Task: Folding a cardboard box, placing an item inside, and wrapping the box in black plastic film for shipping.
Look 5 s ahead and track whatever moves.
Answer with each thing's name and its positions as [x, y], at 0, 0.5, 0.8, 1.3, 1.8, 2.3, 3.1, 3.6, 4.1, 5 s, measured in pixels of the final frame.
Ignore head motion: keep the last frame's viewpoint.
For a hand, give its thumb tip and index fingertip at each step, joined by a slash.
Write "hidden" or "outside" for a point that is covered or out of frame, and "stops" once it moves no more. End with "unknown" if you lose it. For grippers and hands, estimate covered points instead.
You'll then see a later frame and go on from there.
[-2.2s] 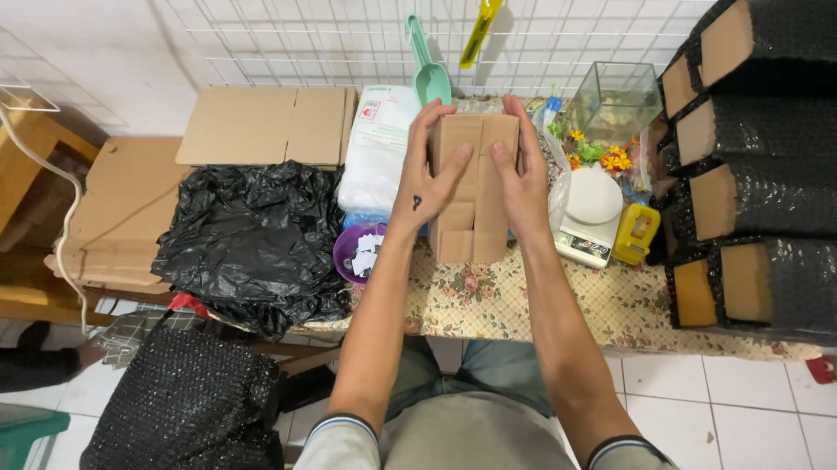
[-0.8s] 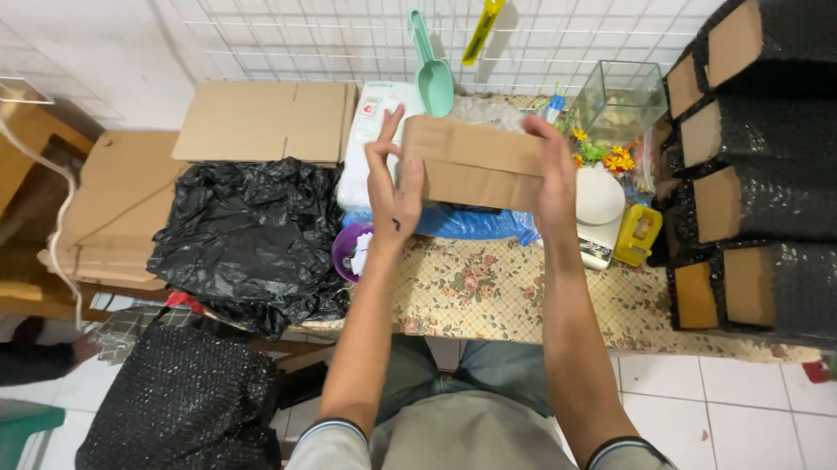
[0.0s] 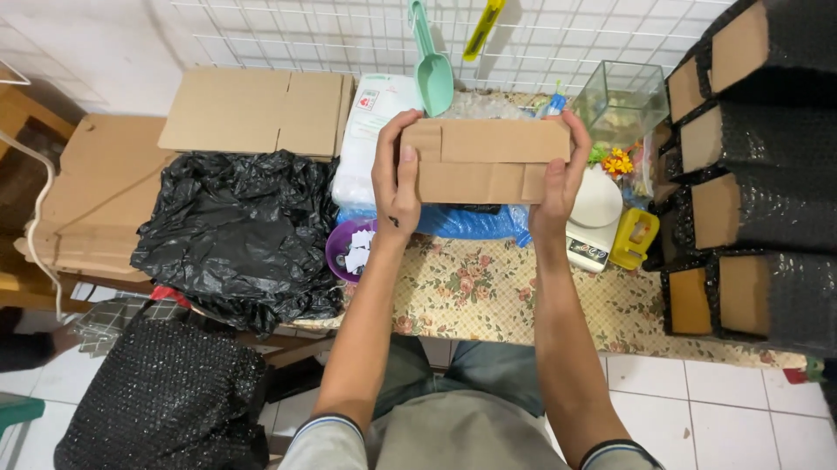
small brown cardboard box: [484, 161] [479, 142] [465, 128] [474, 164] [480, 170] [479, 166] [477, 159] [390, 127] [390, 133] [484, 165]
black plastic-wrapped bundle: [471, 209] [471, 209] [471, 209] [471, 209] [471, 209] [471, 209] [471, 209] [471, 209] [458, 205] [579, 156]
left hand: [404, 144]/[412, 110] [405, 141]/[393, 92] [390, 139]/[370, 105] [410, 139]/[410, 122] [434, 213]/[451, 159] [442, 216]/[450, 151] [441, 172]/[438, 123] [297, 140]/[278, 115] [308, 143]/[302, 121] [410, 163]/[409, 139]
right hand: [559, 161]/[569, 112] [553, 145]/[559, 105] [525, 188]/[542, 140] [536, 169]/[536, 151] [504, 228]/[538, 133] [498, 238]/[534, 126] [492, 233]/[524, 114] [509, 173]/[509, 158] [452, 207]/[468, 177] [547, 173]/[585, 140]

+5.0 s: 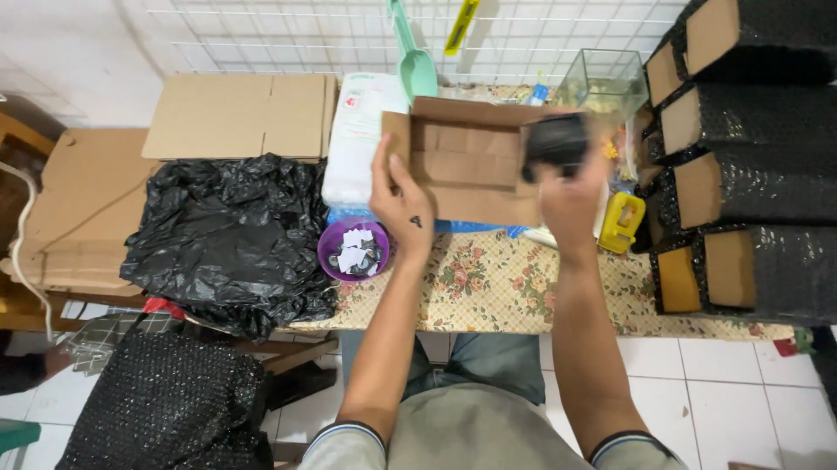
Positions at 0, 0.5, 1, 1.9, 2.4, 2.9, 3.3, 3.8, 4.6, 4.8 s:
small brown cardboard box: [468, 159] [475, 176] [483, 174] [484, 167] [488, 168] [488, 142] stops
black plastic-wrapped bundle: [556, 144] [453, 172] [463, 170] [479, 167] [484, 177] [470, 167] stops
left hand: [395, 161]/[393, 137] [400, 178]/[397, 153] [463, 177]/[477, 155] [462, 186]/[464, 160] [477, 172]/[489, 145] [332, 166]/[348, 154] [288, 180]/[300, 169] [303, 178]/[315, 166] [297, 177]/[311, 165] [296, 178]/[309, 165]
right hand: [530, 164]/[565, 130] [443, 190]/[447, 156] [466, 188]/[463, 158] [482, 192]/[470, 174] [525, 164]/[514, 158] [443, 178]/[433, 177] [363, 267]/[352, 247] [361, 256]/[355, 241] [366, 247]/[361, 236] [363, 268]/[363, 252]

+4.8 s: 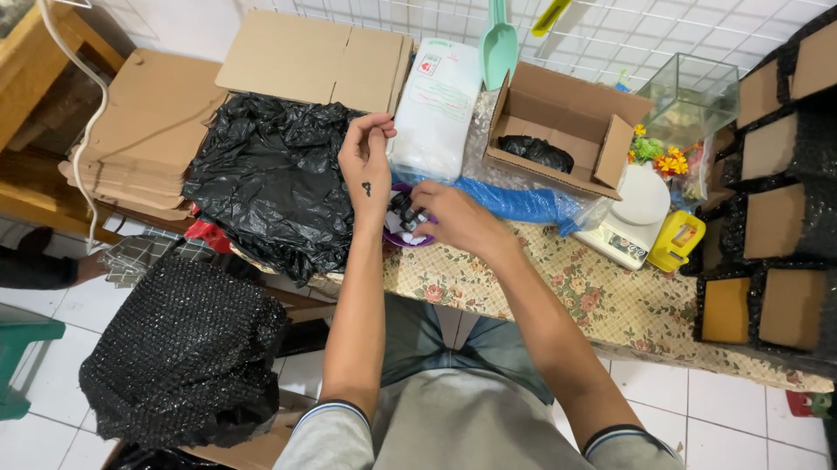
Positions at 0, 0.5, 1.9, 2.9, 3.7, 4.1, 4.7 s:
small brown cardboard box: [564, 131] [564, 131] [564, 131] [564, 131] [555, 158] stops
small black logo sticker: hidden hidden [488, 140] [649, 131] [622, 151] [609, 149] [566, 154]
left hand: [374, 127]/[390, 117] [380, 127]/[397, 117] [439, 159]/[435, 149] [605, 139]/[598, 80] [561, 199]/[546, 181] [557, 202]/[546, 179] [536, 162]/[551, 145]
right hand: [416, 232]/[418, 216] [415, 216]/[410, 212] [492, 139]/[491, 132] [618, 138]/[642, 120] [605, 157]/[610, 140] [590, 157]/[589, 139] [563, 159]/[562, 147]

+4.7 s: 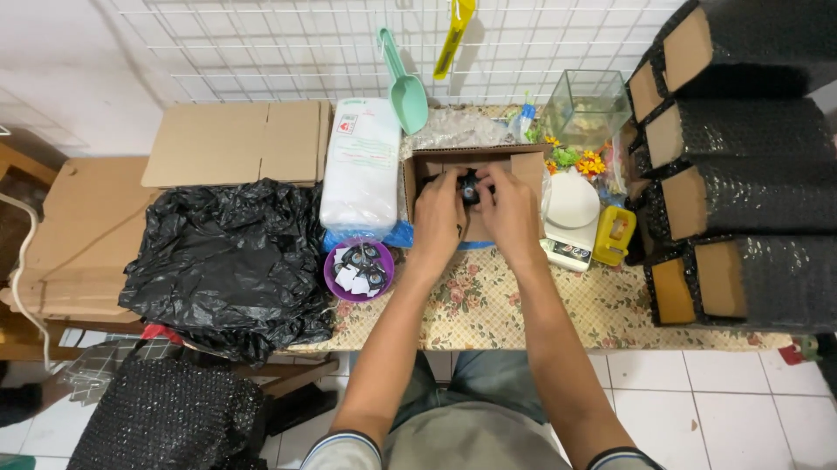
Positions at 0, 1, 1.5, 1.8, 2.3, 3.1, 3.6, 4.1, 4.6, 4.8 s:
small brown cardboard box: [476, 191] [477, 158] [473, 165] [466, 163] [461, 155] [466, 151] [467, 162] stops
left hand: [457, 196]/[467, 179] [445, 190]/[448, 175] [479, 213]/[445, 206] [468, 215]/[439, 211] [450, 188]/[430, 184] [455, 152]/[440, 112] [472, 171]/[473, 130] [476, 189]/[465, 152] [458, 172]/[437, 155] [421, 155]/[397, 132]
right hand: [479, 189]/[475, 179] [554, 161]/[552, 151] [570, 171]/[537, 158] [562, 179]/[527, 165] [506, 180]/[511, 154] [496, 157]/[513, 142] [502, 152]/[533, 121] [500, 157]/[499, 139] stops

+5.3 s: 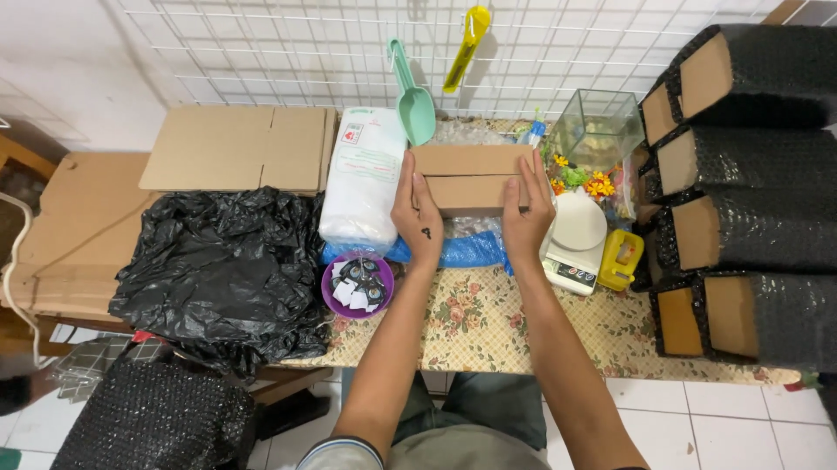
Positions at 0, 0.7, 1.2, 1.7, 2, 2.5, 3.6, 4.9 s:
left hand: [417, 175]/[408, 153] [451, 184]/[446, 164] [460, 191]/[453, 165] [530, 241]/[547, 224] [609, 262]/[623, 251] [642, 259]/[655, 255] [662, 272]/[678, 261] [653, 275]/[660, 275]
right hand: [513, 180]/[520, 157] [517, 180]/[518, 155] [516, 181]/[518, 156] [607, 237]/[605, 225] [650, 282]/[651, 274] [636, 274]/[637, 274] [642, 283]/[637, 282] [633, 288]/[651, 290]

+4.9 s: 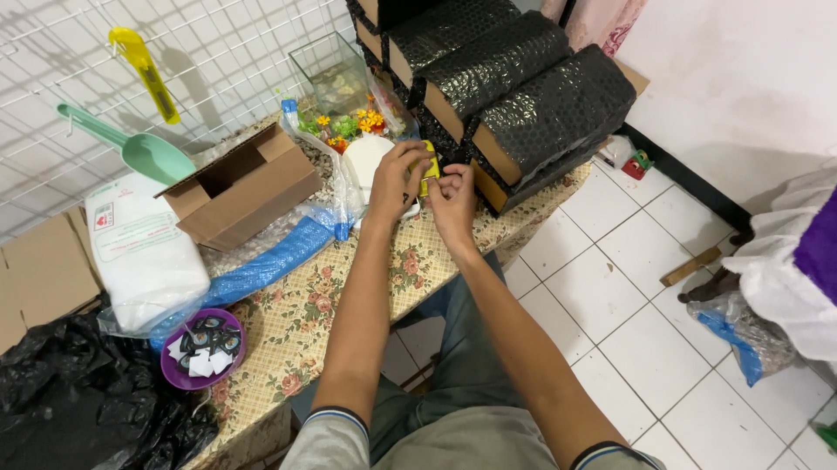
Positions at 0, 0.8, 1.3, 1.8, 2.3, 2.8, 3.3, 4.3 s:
piece of clear tape: hidden hidden hidden [429, 179] [289, 178] [208, 192] [208, 191] [263, 152]
left hand: [429, 160]/[434, 156] [427, 159]/[427, 155] [426, 158]/[428, 154] [410, 145]/[414, 132] [282, 183]/[242, 145] [162, 200]/[118, 190] [181, 208]/[148, 188] [254, 192]/[207, 172]
right hand: [431, 180]/[445, 172] [432, 179]/[443, 170] [429, 184]/[441, 171] [435, 186]/[445, 164] [301, 174]/[298, 139] [239, 184]/[233, 157] [224, 179]/[225, 182] [261, 156]/[269, 159]

